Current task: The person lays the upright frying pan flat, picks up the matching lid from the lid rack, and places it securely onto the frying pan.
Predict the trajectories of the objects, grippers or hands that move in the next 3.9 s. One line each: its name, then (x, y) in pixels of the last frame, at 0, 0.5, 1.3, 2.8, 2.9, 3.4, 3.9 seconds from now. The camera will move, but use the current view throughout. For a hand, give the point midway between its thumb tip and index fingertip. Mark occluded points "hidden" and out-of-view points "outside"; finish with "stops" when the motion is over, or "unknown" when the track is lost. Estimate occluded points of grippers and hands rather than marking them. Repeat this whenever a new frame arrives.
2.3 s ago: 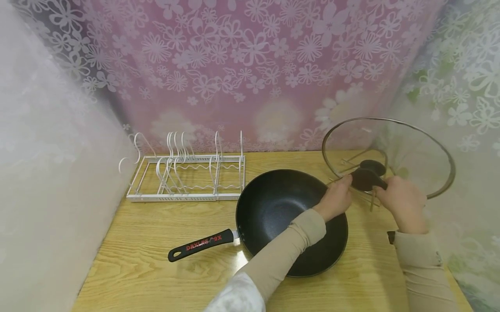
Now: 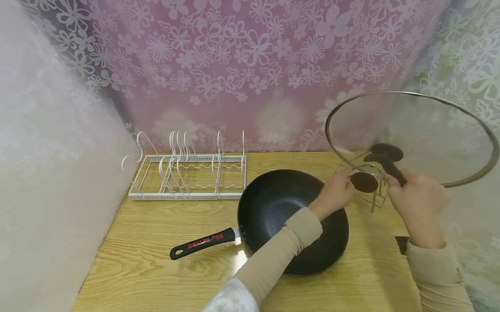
glass pan lid with black handle: (408, 141) (414, 137) (418, 136) (398, 140) (396, 142) (380, 153) (353, 169)
left hand: (356, 174) (353, 172) (333, 180) (257, 188) (252, 189) (242, 203) (231, 221)
right hand: (399, 181) (405, 180) (411, 189) (395, 206) (393, 208) (382, 216) (368, 220)

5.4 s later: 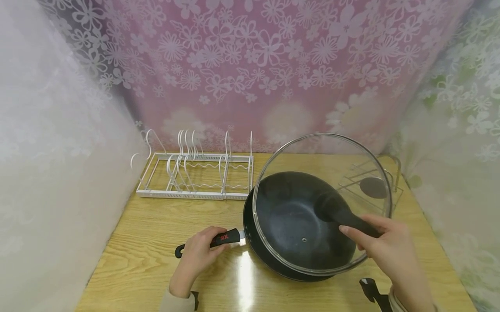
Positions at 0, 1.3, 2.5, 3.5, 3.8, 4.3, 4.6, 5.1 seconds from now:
glass pan lid with black handle: (323, 205) (306, 216) (300, 222) stops
right hand: (350, 227) (329, 208) (320, 210) (317, 214) stops

